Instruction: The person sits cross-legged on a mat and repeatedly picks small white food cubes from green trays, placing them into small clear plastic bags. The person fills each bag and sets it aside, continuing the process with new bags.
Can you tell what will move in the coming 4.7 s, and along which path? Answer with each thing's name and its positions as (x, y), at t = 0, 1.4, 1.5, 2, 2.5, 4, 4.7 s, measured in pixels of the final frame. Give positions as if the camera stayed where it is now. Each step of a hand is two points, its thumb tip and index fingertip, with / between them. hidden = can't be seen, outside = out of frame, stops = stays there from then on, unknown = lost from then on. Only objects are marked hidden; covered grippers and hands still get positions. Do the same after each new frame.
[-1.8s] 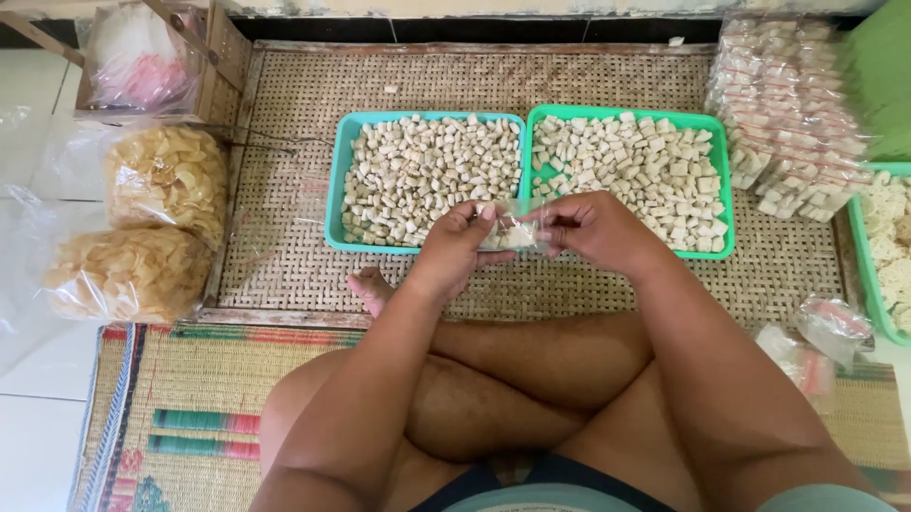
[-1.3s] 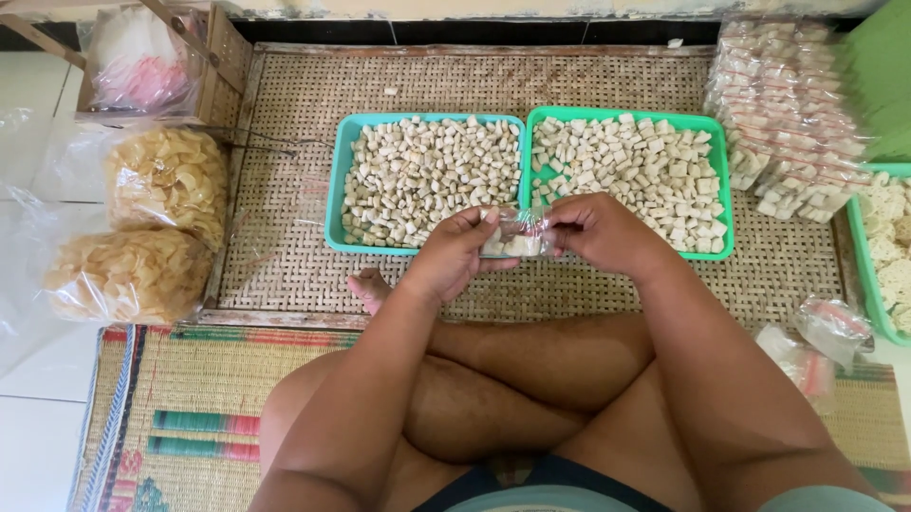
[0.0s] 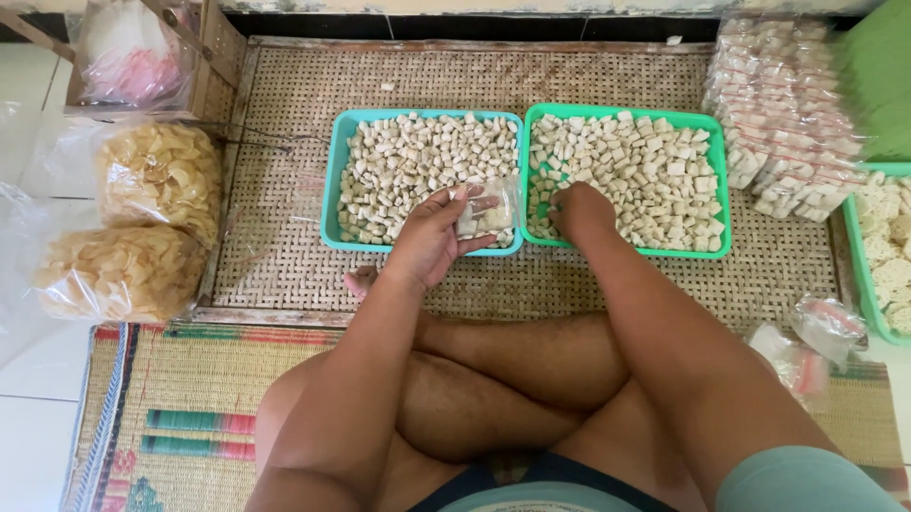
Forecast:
right hand: (551, 217)/(553, 206) (541, 216)/(535, 206) (542, 218)/(539, 205) (533, 185)/(536, 180) (528, 198)/(531, 190) (514, 209)/(515, 202) (517, 209)/(515, 212)

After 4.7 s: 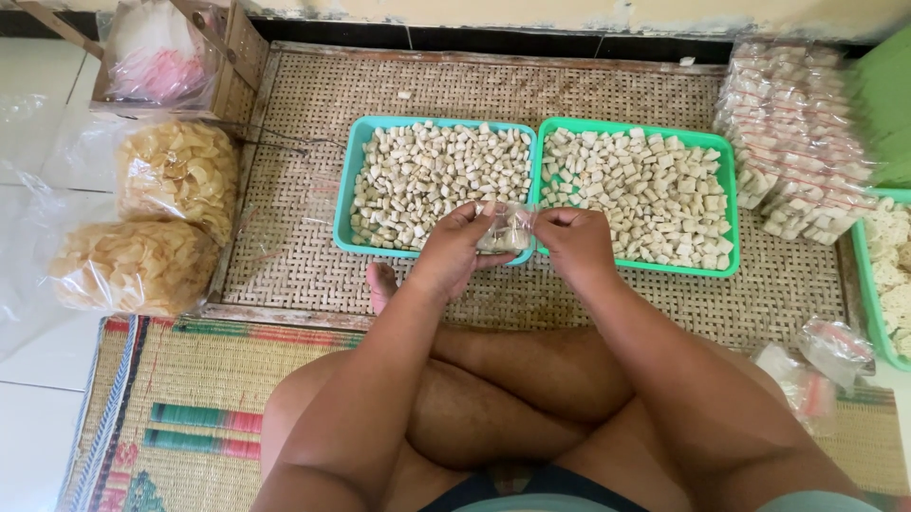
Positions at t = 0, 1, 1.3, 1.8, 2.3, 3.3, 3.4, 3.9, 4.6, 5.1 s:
small clear plastic bag: (507, 229) (502, 232) (502, 233) (504, 232) (505, 236) (475, 194) (466, 192) (428, 174) (440, 176) (459, 186)
left hand: (488, 207)/(501, 209) (484, 202)/(500, 206) (481, 200)/(498, 206) (483, 202)/(499, 211) (486, 206)/(504, 214) (441, 182)/(456, 183) (434, 180)/(450, 183) (394, 166)/(412, 160) (395, 156)/(425, 157) (416, 166)/(444, 167)
right hand: (530, 220)/(528, 223) (510, 229)/(512, 216) (512, 229)/(507, 220) (518, 233)/(510, 225) (521, 234)/(509, 232) (619, 171)/(618, 154) (623, 177)/(621, 166) (556, 208)/(553, 200) (489, 215)/(487, 208) (503, 188)/(508, 180)

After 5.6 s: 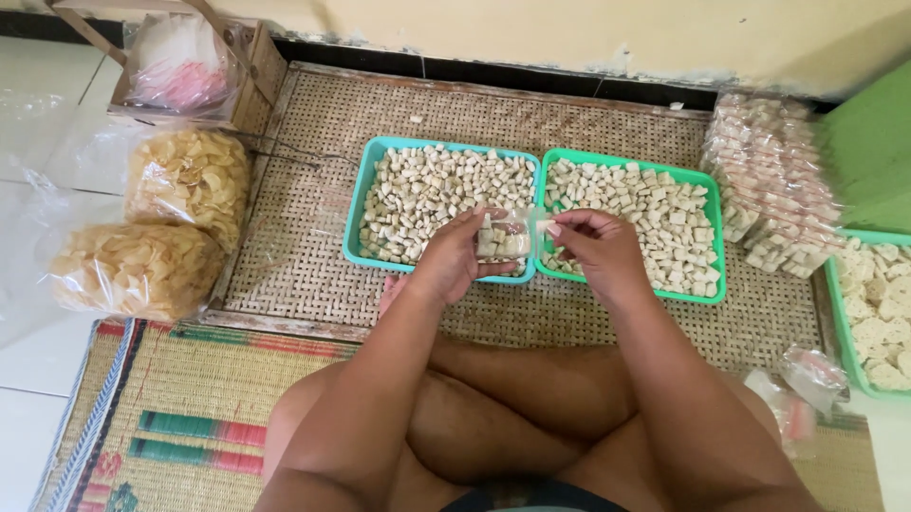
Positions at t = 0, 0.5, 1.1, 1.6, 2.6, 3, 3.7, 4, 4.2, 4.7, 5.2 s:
small clear plastic bag: (504, 236) (512, 244) (512, 244) (510, 244) (509, 245) (510, 248) (508, 245) (508, 247) (506, 244) (442, 189) (438, 185)
left hand: (482, 209)/(504, 215) (496, 217)/(515, 225) (519, 238)/(517, 229) (513, 234)/(512, 229) (505, 224)/(510, 228) (509, 226)/(511, 231) (508, 230)/(505, 225) (514, 233)/(507, 226) (509, 228)/(504, 222) (423, 182)/(432, 174) (411, 180)/(421, 171)
right hand: (549, 231)/(557, 221) (539, 235)/(544, 226) (533, 238)/(535, 234) (525, 244)/(520, 233) (529, 244)/(526, 228) (525, 245)/(523, 229) (527, 244)/(522, 237) (528, 255)/(521, 247) (532, 254)/(518, 238) (561, 238)/(556, 225) (514, 224)/(510, 219)

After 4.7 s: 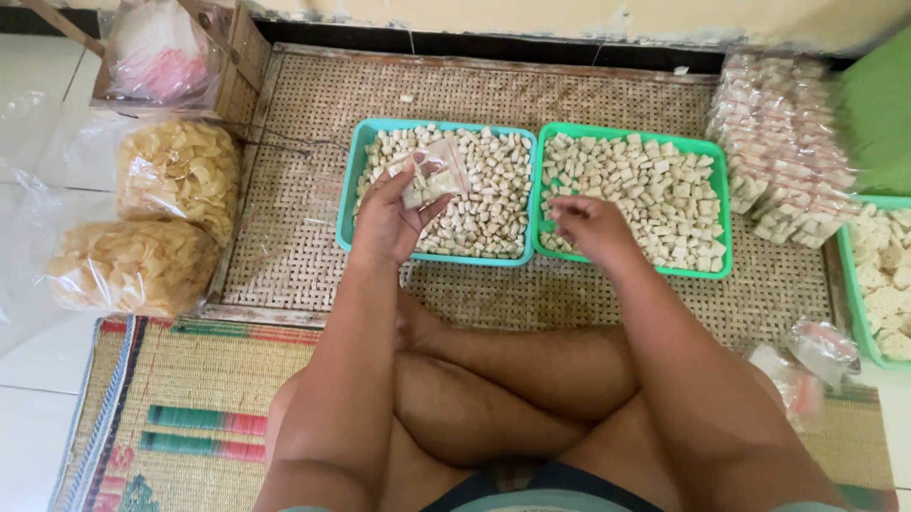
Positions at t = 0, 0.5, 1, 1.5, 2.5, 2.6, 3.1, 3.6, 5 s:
small clear plastic bag: (431, 172) (428, 168) (437, 169) (449, 180) (494, 220) stops
small white food cube: hidden hidden hidden (509, 188) (532, 216) (533, 219) (524, 219) (515, 223) hidden
left hand: (411, 165)/(420, 157) (400, 163)/(410, 153) (408, 156)/(421, 149) (425, 166)/(438, 160) (480, 197)/(490, 196) (480, 199)/(491, 197) (487, 204)/(497, 200) (491, 207)/(499, 204) (499, 214)/(497, 201)
right hand: (557, 217)/(552, 204) (510, 204)/(506, 199) (493, 196)/(496, 189) (506, 189)/(508, 178) (535, 224)/(533, 211) (536, 226)/(534, 213) (535, 227)/(534, 216) (526, 223)/(522, 214) (525, 224)/(522, 207)

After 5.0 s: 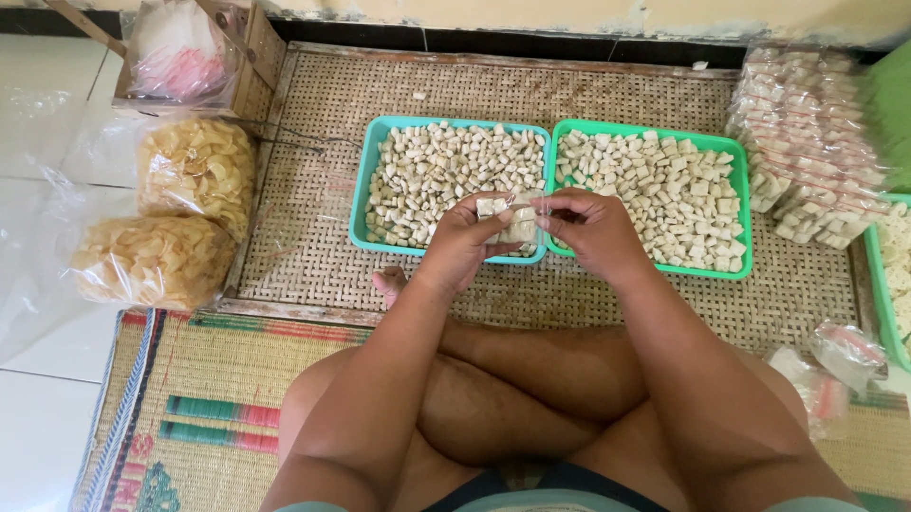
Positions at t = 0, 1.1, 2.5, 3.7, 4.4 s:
small clear plastic bag: (511, 219) (511, 222) (518, 230) (513, 227) (472, 193)
left hand: (511, 212)/(510, 199) (514, 211)/(513, 207) (522, 216)/(521, 213) (507, 200)/(509, 201) (448, 171)/(459, 173)
right hand: (538, 222)/(534, 205) (536, 216)/(541, 201) (548, 230)/(548, 222) (545, 218)/(533, 211) (537, 215)/(533, 207)

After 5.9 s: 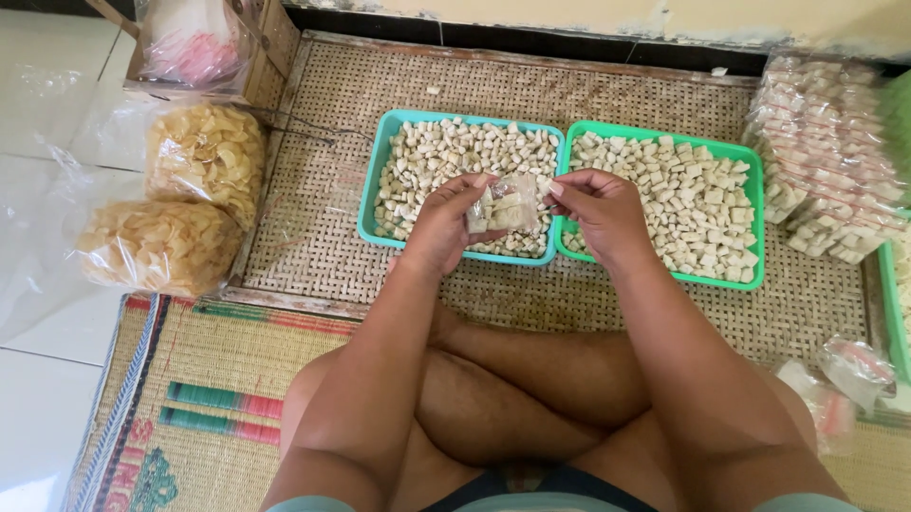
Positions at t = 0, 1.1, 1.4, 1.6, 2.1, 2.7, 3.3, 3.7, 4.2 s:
small clear plastic bag: (504, 205) (510, 210) (509, 212) (508, 211) (507, 213) (507, 213) (488, 192) (472, 180) (469, 173)
small white food cube: (555, 188) (534, 196) hidden hidden hidden hidden hidden hidden hidden
left hand: (484, 181)/(494, 181) (495, 186)/(501, 187) (498, 189)/(506, 189) (498, 190)/(506, 187) (512, 201)/(508, 191) (513, 203)/(506, 190) (481, 183)/(474, 170) (467, 174)/(461, 163) (465, 165)/(457, 154)
right hand: (551, 189)/(556, 181) (532, 201)/(535, 188) (529, 203)/(531, 190) (532, 204)/(529, 191) (531, 207)/(520, 192) (526, 216)/(523, 199) (564, 182)/(560, 173) (544, 213)/(541, 201) (525, 206)/(516, 199)

